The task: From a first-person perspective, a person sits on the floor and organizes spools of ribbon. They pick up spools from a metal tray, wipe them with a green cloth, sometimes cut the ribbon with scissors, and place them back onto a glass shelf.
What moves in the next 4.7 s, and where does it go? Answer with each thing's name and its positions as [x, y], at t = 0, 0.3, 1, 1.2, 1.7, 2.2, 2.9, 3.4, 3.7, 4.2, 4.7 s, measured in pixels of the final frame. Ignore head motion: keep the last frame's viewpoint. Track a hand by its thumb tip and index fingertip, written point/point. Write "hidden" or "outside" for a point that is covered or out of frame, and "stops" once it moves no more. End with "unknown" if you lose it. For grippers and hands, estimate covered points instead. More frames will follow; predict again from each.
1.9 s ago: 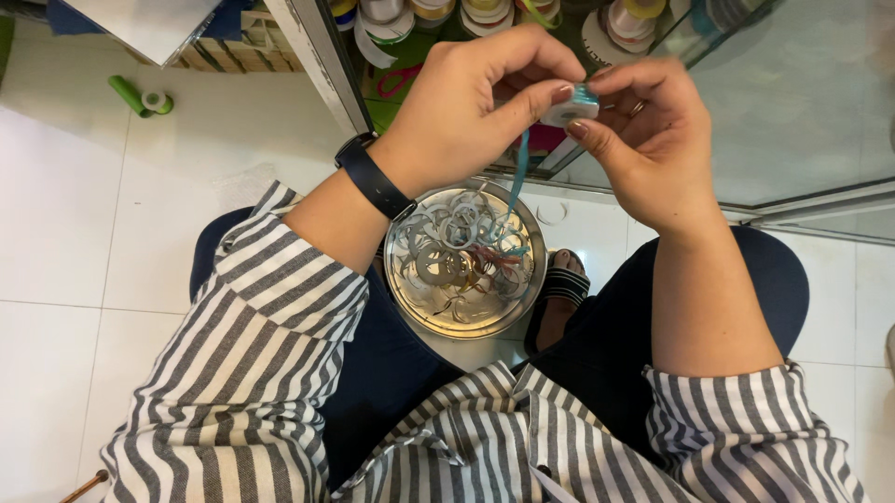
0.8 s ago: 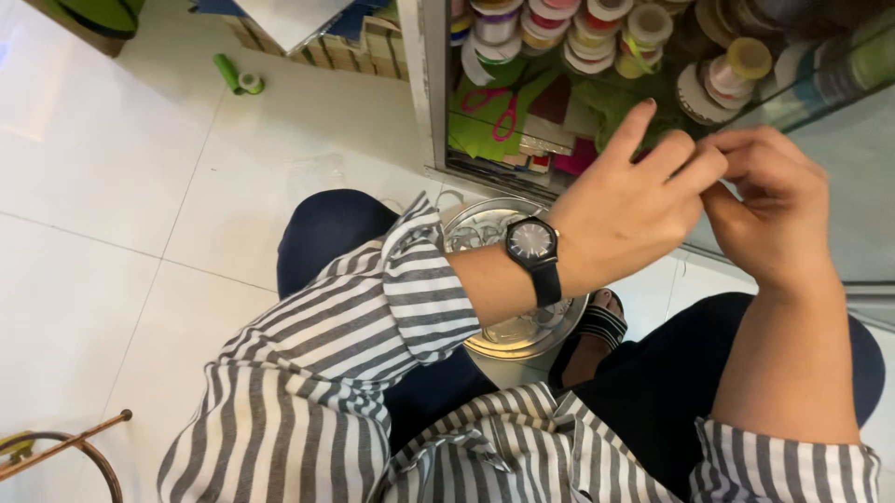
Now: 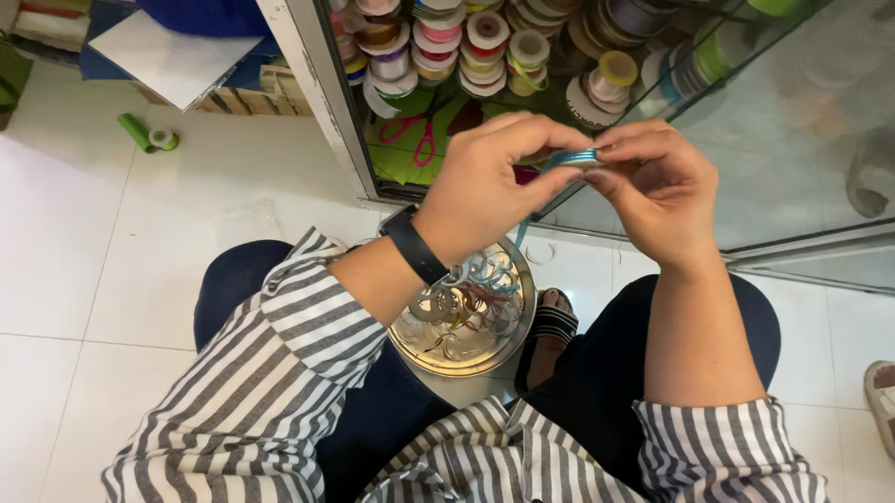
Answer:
small white spool of turquoise ribbon: [573, 161] [583, 156] [597, 158] [596, 149] [600, 146] [587, 148] [588, 142] [599, 139] [589, 147] [582, 153] [572, 156]
left hand: [579, 180]/[589, 159] [576, 183]/[592, 154] [580, 172]/[589, 161] [583, 179]/[592, 155] [583, 196]/[585, 128] [532, 135]/[556, 122] [553, 166]/[575, 144] [568, 178]/[560, 169] [575, 174]/[572, 148] [576, 178]/[581, 157] [575, 193]/[575, 143]
right hand: [590, 180]/[609, 166] [599, 178]/[625, 163] [590, 179]/[610, 150] [598, 172]/[630, 148] [611, 162]/[631, 140] [592, 163]/[613, 131] [589, 163]/[614, 131] [600, 163]/[629, 134] [591, 172]/[621, 144] [584, 173]/[607, 162] [581, 180]/[607, 161]

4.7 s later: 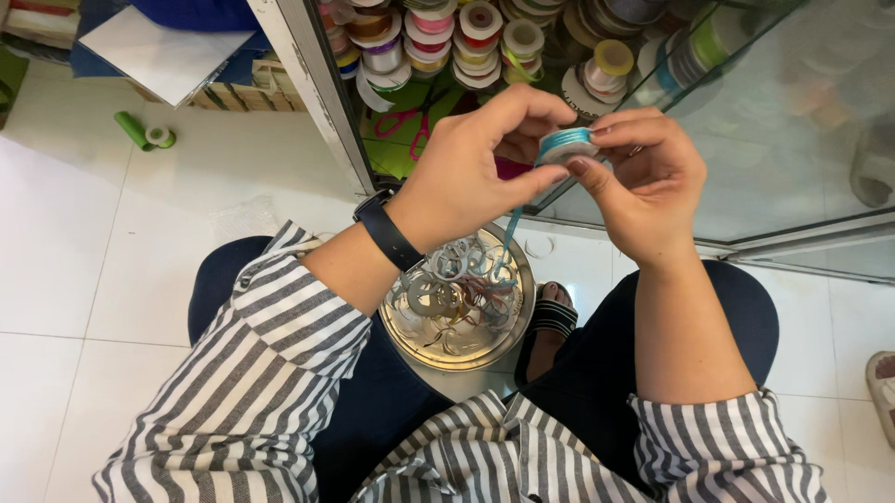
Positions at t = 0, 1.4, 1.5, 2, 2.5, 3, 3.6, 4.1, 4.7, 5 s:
small white spool of turquoise ribbon: [568, 147] [597, 129] [597, 130] [575, 138] [570, 145] [569, 147] [577, 142] [577, 137] [586, 137] [594, 139]
left hand: [570, 184]/[569, 134] [549, 154]/[565, 150] [549, 153]/[567, 151] [544, 145]/[566, 137] [553, 158]/[576, 145] [553, 163]/[570, 146] unknown
right hand: [577, 172]/[603, 152] [600, 151]/[638, 130] [602, 153]/[640, 132] [574, 160]/[613, 118] [562, 167]/[588, 144] [563, 170]/[592, 147] [574, 158]/[610, 136] [572, 153]/[614, 132] [588, 155]/[616, 137] [593, 155]/[621, 134]

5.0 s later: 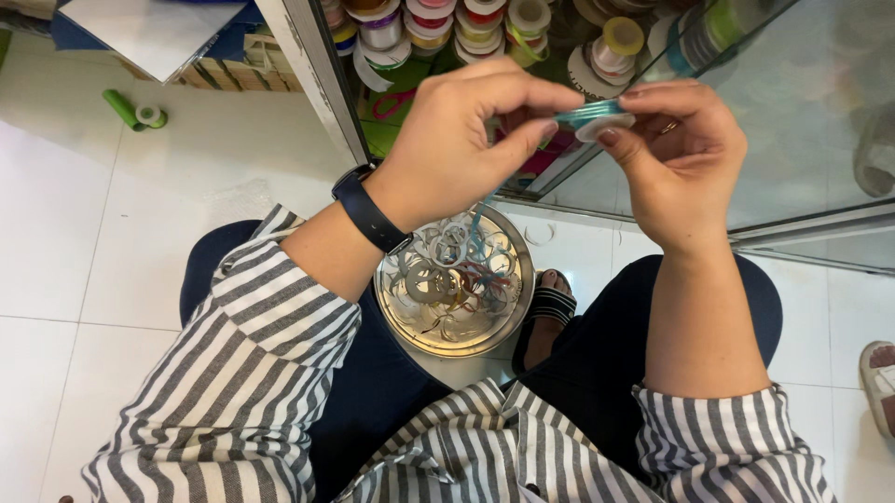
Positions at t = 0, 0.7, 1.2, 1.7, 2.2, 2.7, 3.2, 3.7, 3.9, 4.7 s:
small white spool of turquoise ribbon: [601, 120] [587, 121] [584, 112] [569, 130] [583, 119] [596, 101] [586, 103] [590, 117] [594, 114] [587, 125]
left hand: [547, 125]/[576, 112] [550, 131]/[572, 122] [568, 144]/[553, 135] [568, 147]/[577, 124] [561, 135]/[587, 107] [556, 135]/[569, 124] [569, 142]/[555, 115] [583, 139]/[580, 121] [578, 139]/[567, 118] [569, 151]/[557, 142]
right hand: [599, 137]/[629, 115] [589, 141]/[633, 119] [589, 137]/[618, 114] [579, 143]/[605, 120] [590, 141]/[617, 113] [602, 126]/[630, 99] [589, 135]/[621, 118] [587, 147]/[636, 138] [594, 144]/[641, 155] [574, 150]/[627, 116]

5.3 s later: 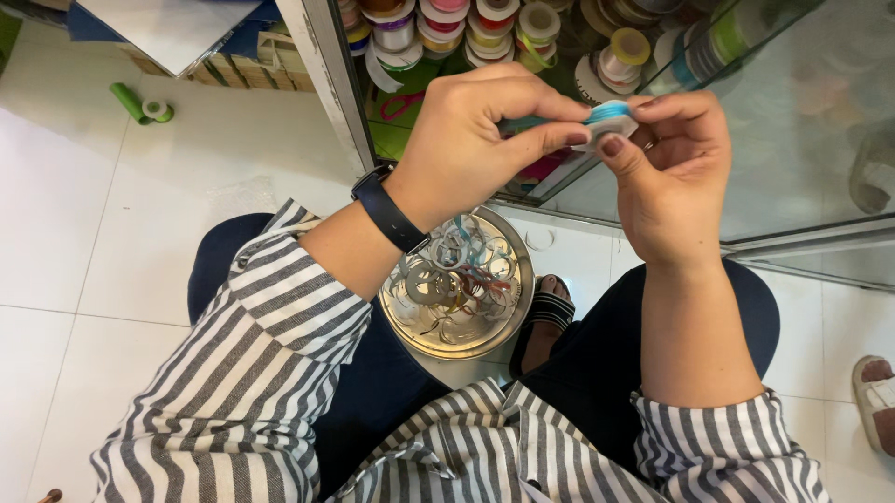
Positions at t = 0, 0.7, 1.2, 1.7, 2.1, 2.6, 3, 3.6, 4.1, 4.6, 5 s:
small white spool of turquoise ribbon: [608, 124] [597, 138] [606, 121] [595, 140] [615, 135] [620, 119] [614, 123] [616, 126] [620, 123] [597, 141] [626, 127]
left hand: [585, 142]/[585, 123] [585, 164]/[601, 140] [592, 149]/[577, 140] [575, 153]/[572, 160] [580, 141]/[597, 129] [599, 154]/[594, 136] [594, 149]/[586, 142] [585, 144]/[592, 126] [579, 144]/[590, 140] [587, 154]/[585, 152] [598, 155]/[598, 137]
right hand: [610, 149]/[652, 126] [592, 158]/[612, 123] [607, 151]/[648, 130] [583, 167]/[620, 124] [617, 158]/[648, 125] [618, 147]/[658, 123] [611, 154]/[650, 132] [613, 155]/[643, 130] [622, 147]/[653, 115] [574, 166]/[617, 140] [619, 155]/[664, 130]

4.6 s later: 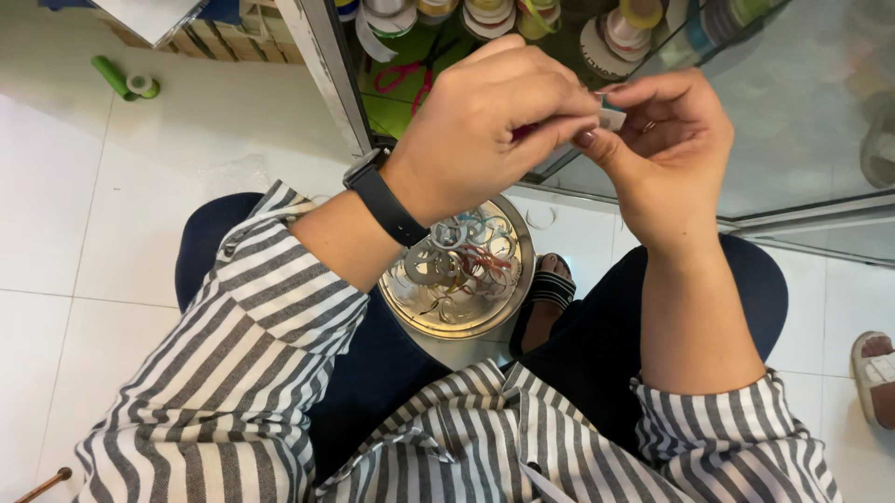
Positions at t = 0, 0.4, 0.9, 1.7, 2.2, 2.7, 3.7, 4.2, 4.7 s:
small white spool of turquoise ribbon: [606, 112] [638, 95] [626, 91] [623, 88] [614, 94] [631, 83] [615, 89] [624, 89] [609, 96]
left hand: [595, 126]/[593, 123] [608, 126]/[609, 106] [607, 127]/[593, 120] [592, 100]/[608, 88] [600, 119]/[585, 114] [593, 111]/[601, 90] [590, 123]/[601, 103] [569, 101]/[604, 89] [592, 115]/[592, 106]
right hand: [580, 140]/[627, 111] [629, 127]/[678, 99] [624, 122]/[667, 101] [621, 120]/[660, 85] [616, 122]/[655, 100] [625, 117]/[665, 82] [614, 115]/[649, 102] [627, 111]/[650, 78] [611, 118]/[647, 99]

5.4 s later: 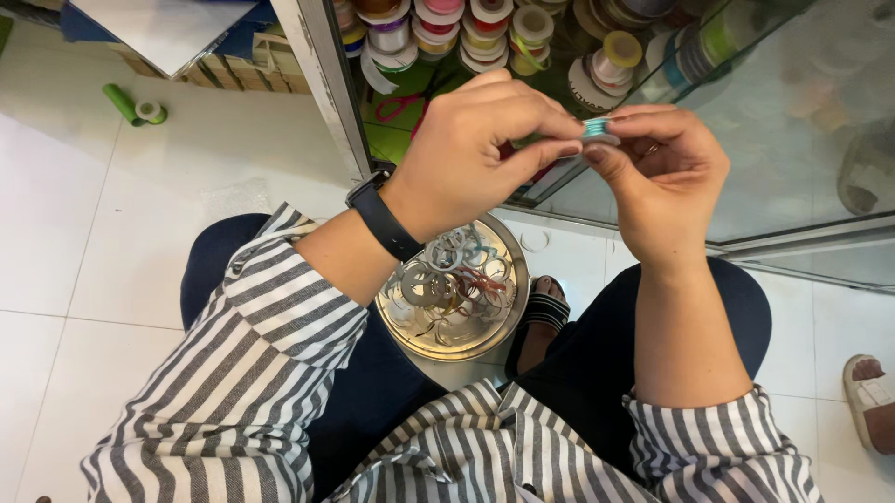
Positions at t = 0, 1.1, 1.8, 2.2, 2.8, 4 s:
small white spool of turquoise ribbon: [596, 134] [590, 132] [614, 125] [588, 133] [608, 132] [579, 146]
left hand: [581, 151]/[579, 145] [569, 152]/[557, 158] [579, 149]/[585, 144] [576, 154]/[576, 148] [572, 150]/[579, 144] [569, 152]/[555, 171]
right hand: [591, 155]/[622, 135] [584, 161]/[624, 140] [620, 146]/[651, 125] [585, 156]/[615, 137] [617, 146]/[631, 119] [578, 158]/[588, 150]

